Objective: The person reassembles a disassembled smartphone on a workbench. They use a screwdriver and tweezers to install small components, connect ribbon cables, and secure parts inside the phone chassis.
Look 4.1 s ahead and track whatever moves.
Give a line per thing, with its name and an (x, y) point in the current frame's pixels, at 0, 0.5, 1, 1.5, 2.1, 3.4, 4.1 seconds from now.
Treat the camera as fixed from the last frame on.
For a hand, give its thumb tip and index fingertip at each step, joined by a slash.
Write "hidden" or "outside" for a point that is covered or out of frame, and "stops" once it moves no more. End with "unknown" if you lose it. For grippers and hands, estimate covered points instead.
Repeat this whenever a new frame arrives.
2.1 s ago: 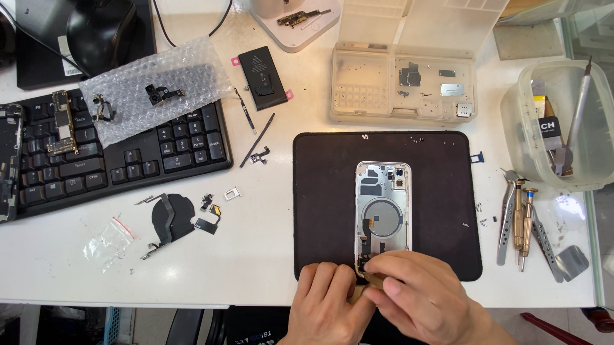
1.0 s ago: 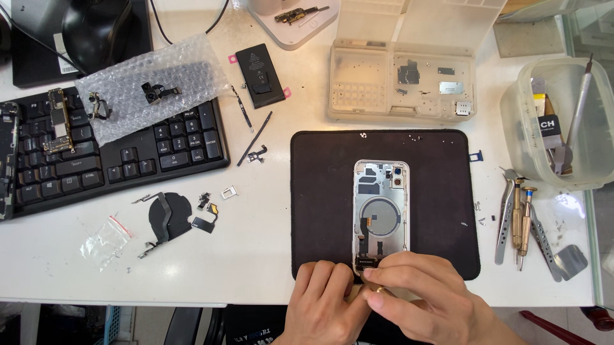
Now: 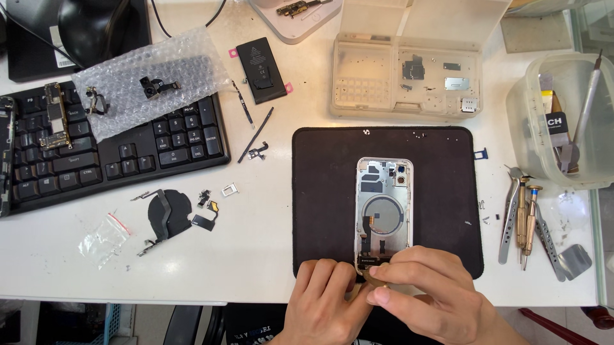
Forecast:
gold precision screwdriver with red ring: (379, 284) (380, 284) (404, 281) (403, 275) (407, 275) (428, 296) hidden
left hand: (369, 292)/(366, 284) (367, 292)/(367, 283) (366, 288)/(376, 275) (365, 289)/(377, 275) (363, 290)/(378, 277) (353, 288)/(355, 272) (354, 286)/(353, 270)
right hand: (372, 292)/(379, 283) (372, 291)/(384, 279) (394, 283)/(421, 255) (389, 277)/(412, 251) (398, 280)/(424, 245) (399, 294)/(378, 273) (478, 315)/(460, 296)

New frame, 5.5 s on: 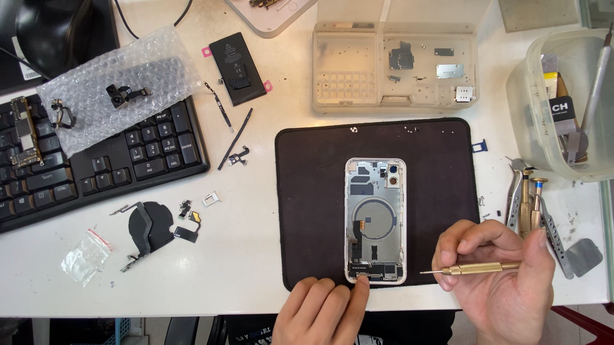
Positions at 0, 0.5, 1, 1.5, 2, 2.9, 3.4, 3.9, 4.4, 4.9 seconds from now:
gold precision screwdriver with red ring: (483, 268) (527, 216) (415, 25) (378, 14) (459, 83) (487, 249) (492, 280) (390, 290) (388, 282) (375, 289)
left hand: (355, 297)/(362, 282) (357, 295)/(363, 282) (359, 288)/(361, 276) (359, 283)/(361, 272) (359, 288)/(363, 274) (356, 288)/(363, 275) stops
right hand: (538, 231)/(465, 252) (491, 213)/(537, 156) (389, 34)/outside (358, 27)/outside (436, 99)/(485, 37) (481, 252)/(524, 210) (476, 277)/(551, 248) (382, 291)/(411, 272) (379, 288)/(405, 265) (376, 292)/(378, 285)

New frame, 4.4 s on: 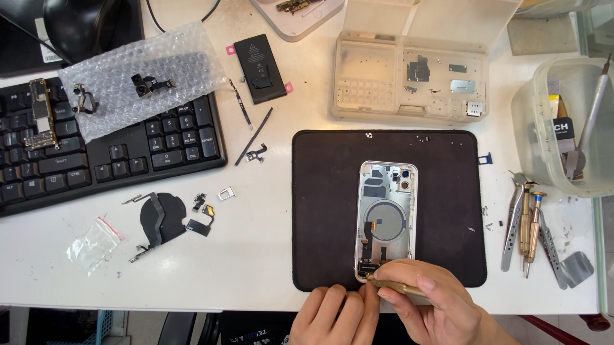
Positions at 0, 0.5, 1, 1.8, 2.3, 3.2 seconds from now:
gold precision screwdriver with red ring: (400, 287) (389, 292) hidden hidden hidden (514, 294)
left hand: (363, 292)/(368, 283) (362, 292)/(367, 283) (363, 294)/(365, 287) (361, 299)/(360, 293) (360, 301)/(359, 293) (361, 301)/(370, 283)
right hand: (389, 293)/(420, 269) (387, 296)/(396, 286) (396, 313)/(393, 296) (387, 322)/(375, 288) (388, 323)/(372, 287) (524, 289)/(568, 240)

